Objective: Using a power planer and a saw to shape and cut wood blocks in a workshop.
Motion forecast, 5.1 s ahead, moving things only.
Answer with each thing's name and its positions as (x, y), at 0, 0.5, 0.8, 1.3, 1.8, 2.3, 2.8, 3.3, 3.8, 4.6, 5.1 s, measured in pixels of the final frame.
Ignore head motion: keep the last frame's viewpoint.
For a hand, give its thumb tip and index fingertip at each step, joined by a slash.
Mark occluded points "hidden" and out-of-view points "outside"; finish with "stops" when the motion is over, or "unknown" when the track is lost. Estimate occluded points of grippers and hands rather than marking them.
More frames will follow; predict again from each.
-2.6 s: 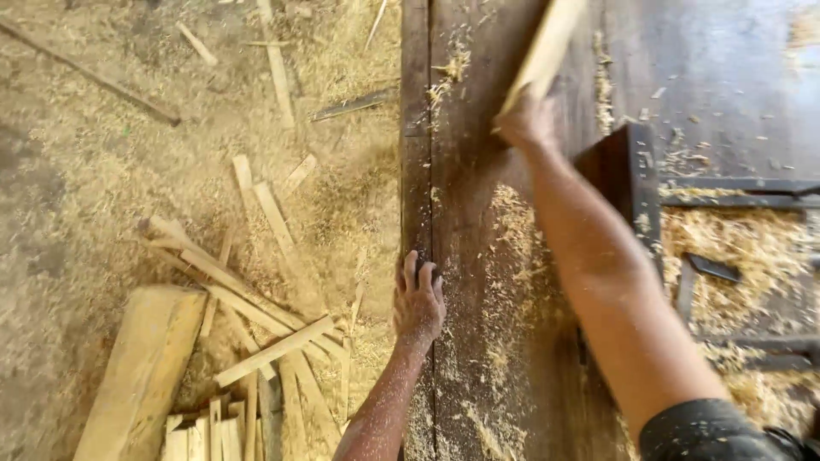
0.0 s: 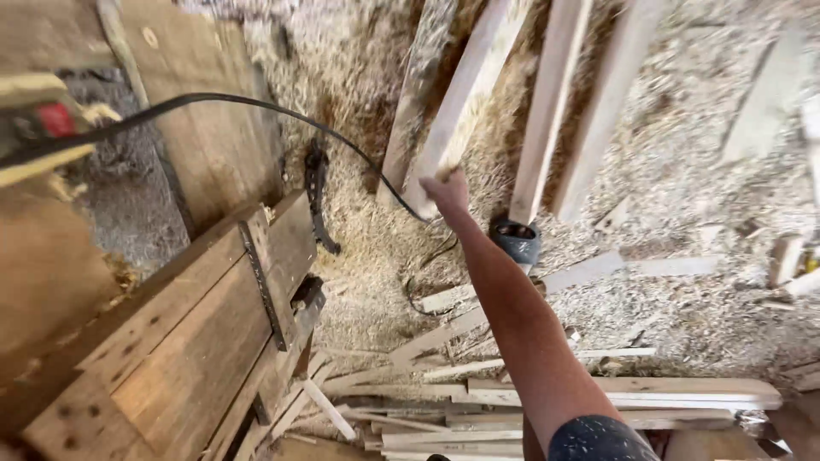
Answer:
wooden block with nail holes: (468, 96) (541, 81) (565, 17) outside outside outside outside outside outside outside outside
right hand: (422, 176)/(441, 168) (485, 216)/(518, 189) (538, 331)/(654, 258) outside outside outside/(184, 454) outside outside outside outside outside

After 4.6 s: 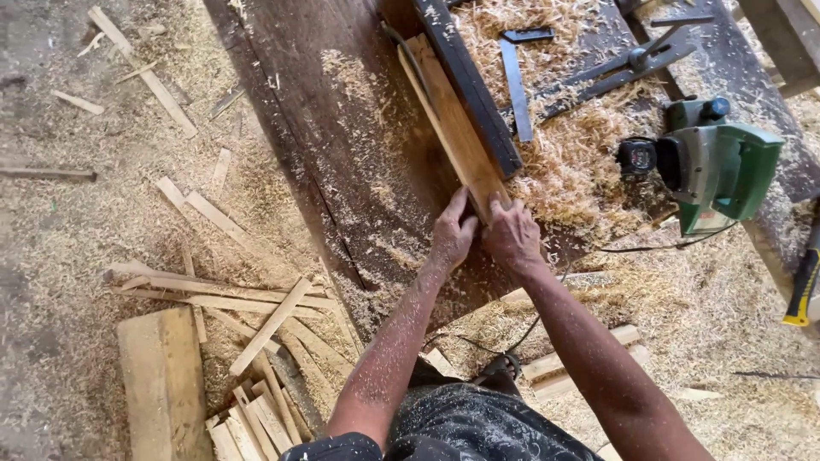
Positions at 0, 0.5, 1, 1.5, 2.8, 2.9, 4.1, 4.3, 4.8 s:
wooden block with nail holes: (455, 125) (447, 111) (439, 105) (413, 71) outside outside (440, 229) (565, 317) (528, 271)
thin wooden offcut strip: hidden hidden hidden hidden (287, 15) (283, 47) (254, 327) stops
left hand: (471, 217)/(457, 187) (502, 216)/(460, 177) (487, 210)/(452, 171) (363, 189)/(300, 177) (320, 141)/(275, 140) (319, 142)/(271, 143) (425, 264)/(403, 215) (537, 317)/(536, 275) (530, 268)/(490, 243)
right hand: (492, 224)/(496, 194) (512, 200)/(501, 167) (496, 182)/(490, 166) (475, 141)/(475, 138) (266, 0)/outside (263, 22)/outside (504, 290)/(499, 265) (701, 359)/(663, 303) (545, 365)/(563, 335)

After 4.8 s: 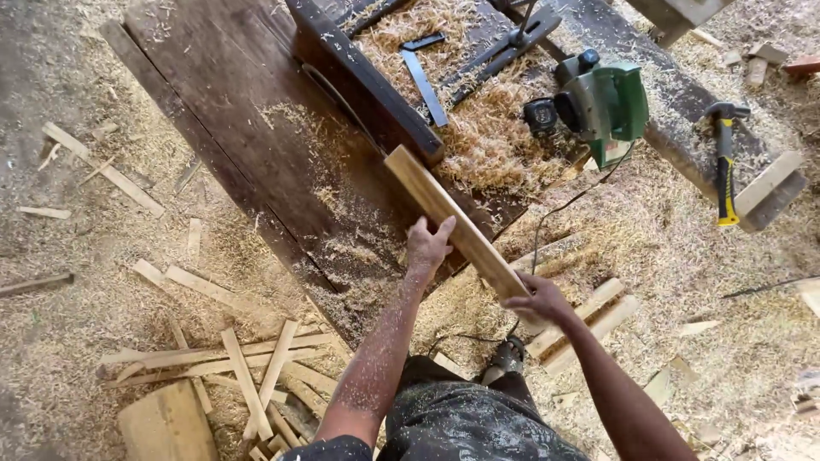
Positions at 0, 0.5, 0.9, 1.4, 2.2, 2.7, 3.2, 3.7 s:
wooden block with nail holes: (459, 228) (455, 227) (452, 221) (440, 210) (374, 144) (345, 124) (333, 104) (247, 36)
left hand: (455, 221)/(419, 217) (442, 220)/(422, 208) (440, 218)/(417, 204) (430, 207)/(408, 191) (421, 210)/(400, 191) (425, 204)/(392, 183) (363, 203)/(350, 193) (280, 219)/(253, 226)
right hand: (505, 305)/(514, 277) (523, 310)/(521, 281) (520, 304)/(517, 278) (510, 293)/(507, 269) (444, 213)/(441, 194) (428, 187)/(416, 166) (403, 154)/(393, 147) (323, 83)/(313, 72)

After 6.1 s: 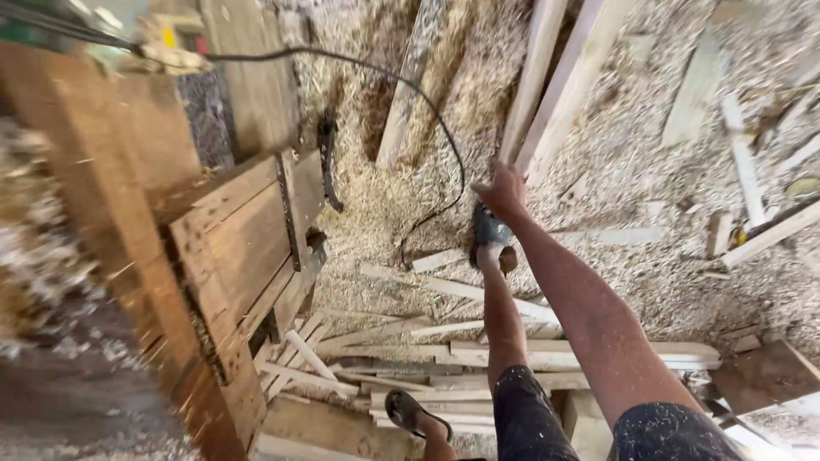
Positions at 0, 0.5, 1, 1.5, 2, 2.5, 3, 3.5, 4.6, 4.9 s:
wooden block with nail holes: (573, 83) (705, 109) stops
wooden block with dark patch: (410, 79) (450, 134) (460, 230) (469, 458) (308, 457) (292, 336) (225, 323) (211, 313) (132, 291) outside
right hand: (468, 188)/(490, 163) (413, 212)/(455, 203) (467, 280)/(447, 281) outside outside outside/(419, 415) outside outside (282, 434)/(226, 401) (115, 415)/(69, 382)

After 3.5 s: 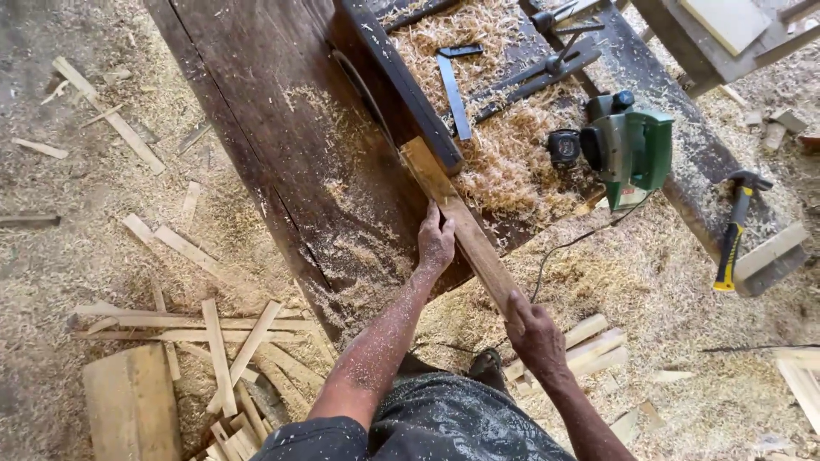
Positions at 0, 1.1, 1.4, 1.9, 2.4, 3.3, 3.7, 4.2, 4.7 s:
wooden block with dark patch: (464, 228) (452, 193) (430, 135) (420, 132) (418, 112) (397, 80) (342, 20) outside (313, 65)
left hand: (450, 215)/(431, 196) (459, 222)/(437, 200) (463, 209)/(440, 184) (442, 192)/(420, 166) (316, 213)/(298, 203) (299, 209)/(287, 218) (293, 208)/(284, 219) (293, 194)/(290, 199) (313, 171)/(274, 170)
right hand: (508, 320)/(512, 293) (494, 277)/(497, 253) (468, 215)/(473, 197) (471, 223)/(452, 178) (474, 180)/(461, 170) (453, 140)/(460, 139) (392, 91)/(374, 59) (271, 22)/(279, 11) (341, 108)/(340, 110)

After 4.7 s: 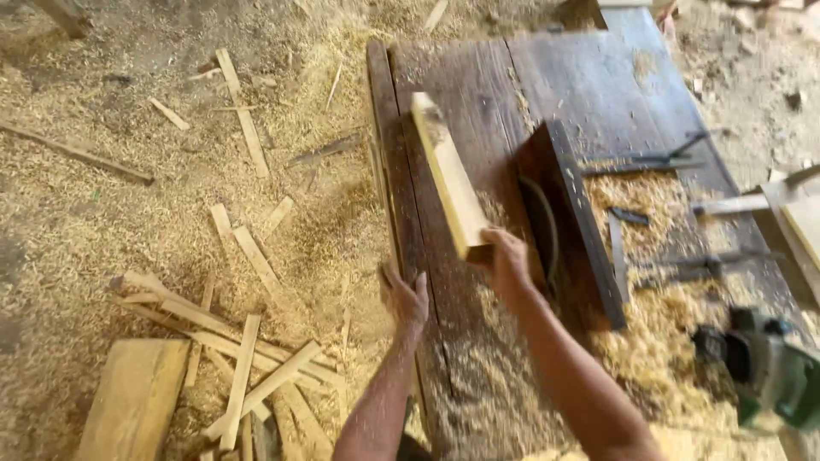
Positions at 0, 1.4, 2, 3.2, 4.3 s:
wooden block with dark patch: (450, 175) (555, 435) (549, 424) (535, 370) (512, 295)
left hand: (425, 273)/(386, 257) (545, 411)/(526, 382) (541, 407)/(524, 375) (557, 452)/(531, 410) (549, 415)/(523, 375)
right hand: (487, 233)/(480, 231) outside outside outside/(571, 460) (555, 419)/(555, 380)

